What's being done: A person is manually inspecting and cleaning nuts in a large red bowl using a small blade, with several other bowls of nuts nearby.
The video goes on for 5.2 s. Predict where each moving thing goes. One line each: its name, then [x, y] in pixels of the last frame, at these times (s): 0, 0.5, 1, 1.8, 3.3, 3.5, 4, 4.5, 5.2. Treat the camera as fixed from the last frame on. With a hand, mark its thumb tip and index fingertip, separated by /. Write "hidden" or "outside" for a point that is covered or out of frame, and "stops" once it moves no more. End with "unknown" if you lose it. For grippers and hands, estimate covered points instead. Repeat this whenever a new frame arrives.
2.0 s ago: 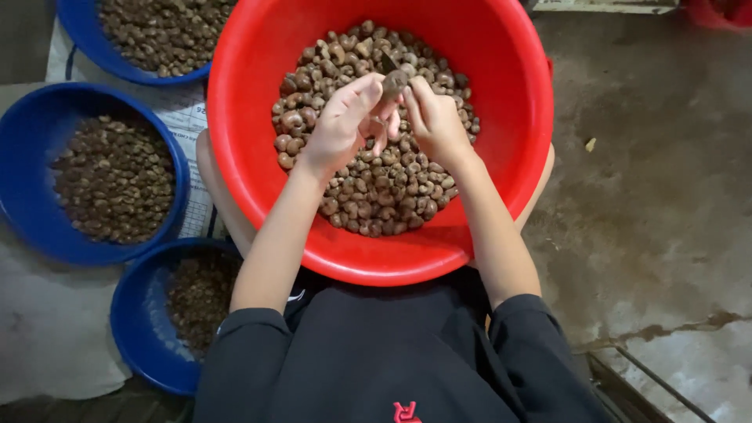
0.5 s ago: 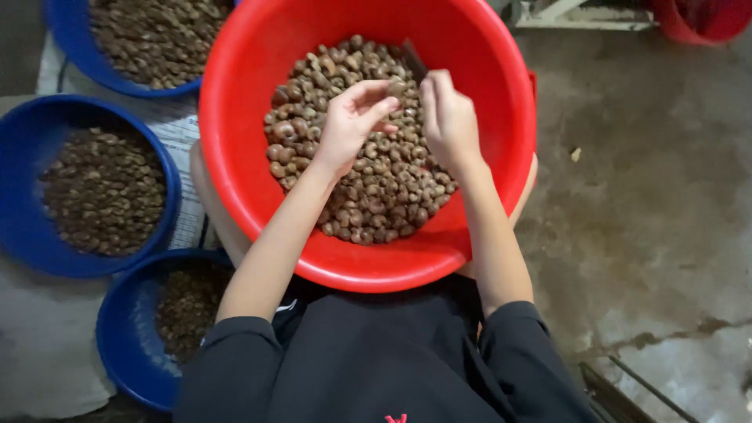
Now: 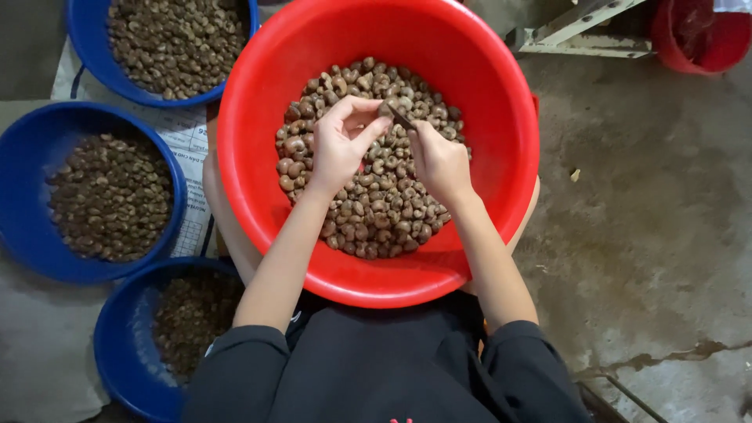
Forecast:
small dark knife: [403, 119] [402, 122] [403, 122] [438, 106] [408, 118] [403, 119] [406, 119] [430, 112] [414, 119]
brown cashew nut: [387, 109] [386, 108] [378, 107] [409, 122] [379, 105] [380, 107] [388, 114] [408, 133] [396, 117]
left hand: [388, 120]/[383, 105] [386, 119]/[383, 107] [371, 112]/[373, 106] [397, 131]/[402, 120] [379, 115]/[376, 101] [382, 115]/[380, 100] [391, 121]/[391, 105] [403, 138]/[409, 124] [395, 129]/[391, 113]
right hand: [412, 133]/[410, 130] [411, 135]/[410, 132] [410, 135]/[409, 129] [425, 121]/[418, 114] [415, 138]/[421, 133] [412, 140]/[416, 133] [412, 136]/[414, 133] [421, 128]/[421, 120] [418, 132]/[419, 127]

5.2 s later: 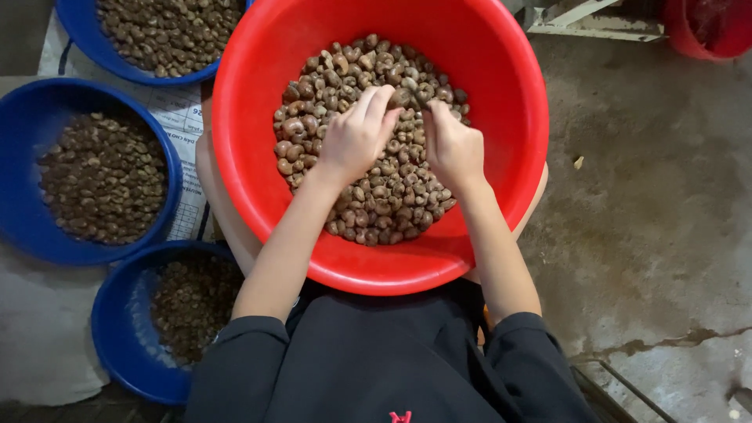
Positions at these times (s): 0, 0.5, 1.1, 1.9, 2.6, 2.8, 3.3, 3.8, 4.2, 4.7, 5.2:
small dark knife: [419, 100] [417, 100] [421, 98] [429, 104] [555, 80] [609, 105] [493, 42] [402, 81] [395, 86] [407, 81] [422, 84]
pale gray-green cashew nut: hidden hidden hidden hidden hidden hidden [374, 76] [381, 74] [374, 69] [390, 78] [404, 94]
left hand: [399, 111]/[395, 93] [398, 109]/[391, 89] [391, 103]/[398, 100] [389, 98]/[409, 114] [395, 122]/[390, 105] [358, 134]/[368, 114] [375, 80]/[376, 66] [383, 83]/[375, 66] [380, 85]/[371, 70] [390, 91]/[385, 79] [398, 101]/[397, 91]
right hand: [424, 114]/[425, 109] [423, 116]/[422, 114] [426, 114]/[425, 116] [431, 118]/[423, 117] [525, 80]/[528, 82] [585, 104]/[584, 110] [489, 58]/[471, 68] [410, 99]/[409, 103] [400, 110]/[408, 118] [410, 106]/[409, 115] [427, 89]/[404, 109]

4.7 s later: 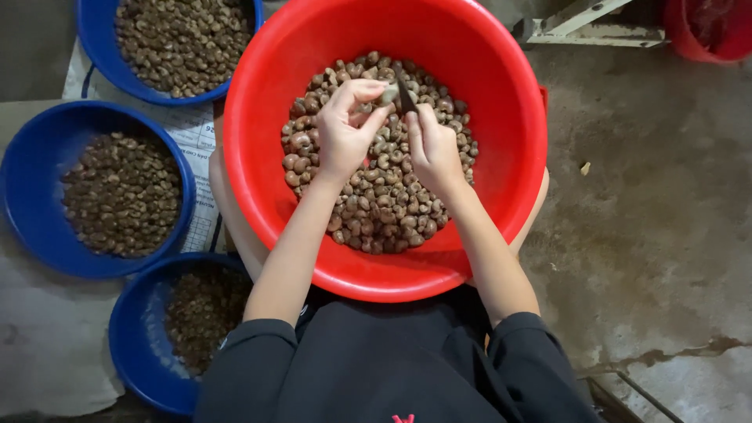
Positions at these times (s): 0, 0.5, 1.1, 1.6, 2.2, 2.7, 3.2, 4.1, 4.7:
small dark knife: [405, 95] [420, 97] [435, 91] [409, 96] [404, 99] [406, 100] [406, 100] [435, 94] [414, 98]
pale gray-green cashew nut: [389, 93] [402, 107] [407, 106] [382, 89] [373, 87] [381, 91] [378, 88] [410, 107] [393, 97]
left hand: [389, 105]/[384, 94] [397, 114]/[395, 105] [407, 119]/[415, 95] [379, 97]/[376, 79] [375, 98]/[372, 82] [383, 101]/[364, 87] [376, 96]/[351, 82] [413, 120]/[411, 96] [397, 109]/[388, 93]
right hand: [409, 118]/[409, 127] [425, 102]/[403, 121] [413, 115]/[416, 108] [414, 115]/[416, 114] [412, 120]/[422, 128] [412, 122]/[423, 127] [411, 119]/[423, 127] [418, 109]/[415, 103] [416, 115]/[418, 112]

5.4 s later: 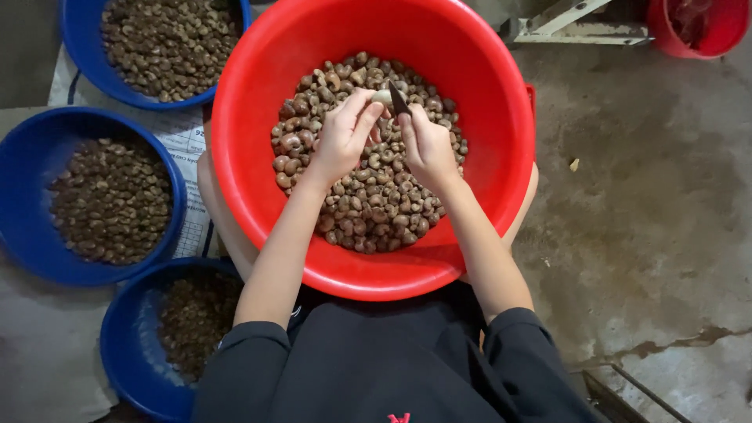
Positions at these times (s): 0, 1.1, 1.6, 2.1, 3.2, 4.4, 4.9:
small dark knife: [398, 101] [404, 97] [423, 92] [412, 95] [449, 81] [498, 52] [401, 86]
pale gray-green cashew nut: [382, 98] [389, 104] [402, 116] [387, 99] hidden hidden hidden
left hand: [377, 104]/[387, 105] [388, 113]/[386, 98] [402, 131]/[402, 113] [385, 111]/[383, 93] [406, 130]/[399, 101] [395, 93]/[392, 91] [374, 97]/[374, 88]
right hand: [404, 116]/[397, 123] [409, 114]/[403, 127] [404, 116]/[409, 110] [416, 112]/[412, 106] [425, 101]/[423, 101] [501, 59]/[482, 62] [405, 106]/[396, 112]

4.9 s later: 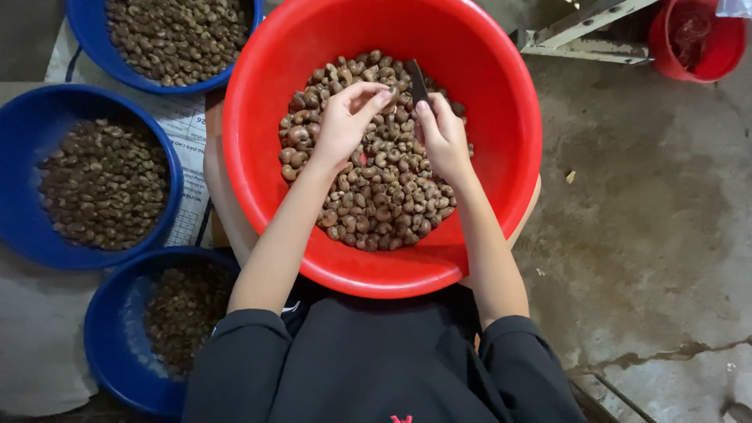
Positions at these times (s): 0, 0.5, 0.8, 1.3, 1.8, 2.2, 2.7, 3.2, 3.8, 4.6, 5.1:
small dark knife: [418, 85] [408, 95] [406, 97] [401, 99] [415, 96] [416, 95] [417, 97] [422, 99] [447, 93] [411, 93] [425, 87]
dark brown cashew nut: [391, 94] [383, 88] [385, 91] [381, 90] [383, 94] [393, 87] [396, 93] [395, 96] [416, 106] [391, 84] [395, 84]
left hand: [392, 93]/[392, 84] [379, 95]/[382, 80] [389, 98]/[389, 85] [384, 100]/[382, 82] [387, 104]/[380, 88] [392, 98]/[391, 92] [398, 107]/[395, 96] [397, 107]/[394, 91] [408, 116]/[417, 98] [386, 94]/[389, 83] [390, 99]/[389, 82]
right hand: [421, 104]/[411, 110] [414, 113]/[414, 116] [411, 117]/[414, 117] [410, 120]/[420, 126] [420, 114]/[424, 115] [421, 117]/[432, 122] [422, 116]/[428, 121] [424, 117]/[433, 123] [422, 109]/[429, 102] [414, 115]/[422, 121] [424, 111]/[431, 114]

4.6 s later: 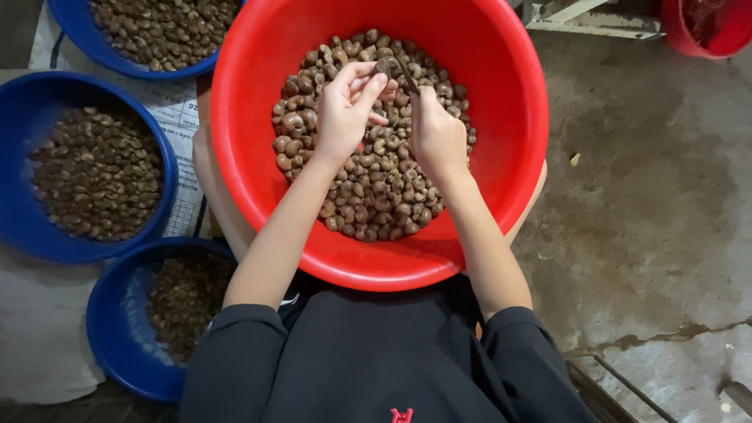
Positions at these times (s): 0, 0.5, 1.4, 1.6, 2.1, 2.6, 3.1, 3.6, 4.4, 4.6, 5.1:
small dark knife: [409, 78] [423, 71] [443, 76] [438, 73] [408, 86] [415, 85] [419, 79] [419, 90] [571, 70] [597, 104] [534, 45]
dark brown cashew nut: [387, 68] [391, 69] [412, 87] [402, 91] [387, 86] [391, 93] [392, 86] [399, 95] hidden hidden hidden
left hand: [382, 79]/[384, 68] [386, 85]/[384, 66] [401, 103]/[405, 84] [411, 104]/[417, 81] [393, 99]/[380, 84] [395, 107]/[385, 93] [393, 100]/[381, 115] [395, 108]/[394, 133] [368, 138]/[352, 134] [347, 142]/[347, 150] [390, 109]/[396, 95]
right hand: [412, 101]/[421, 107] [423, 97]/[430, 100] [417, 91]/[420, 80] [415, 93]/[417, 93] [412, 103]/[412, 100] [421, 100]/[425, 101] [424, 98]/[431, 107] [423, 106]/[427, 114] [556, 62]/[552, 68] [583, 100]/[587, 113] [535, 62]/[511, 66]

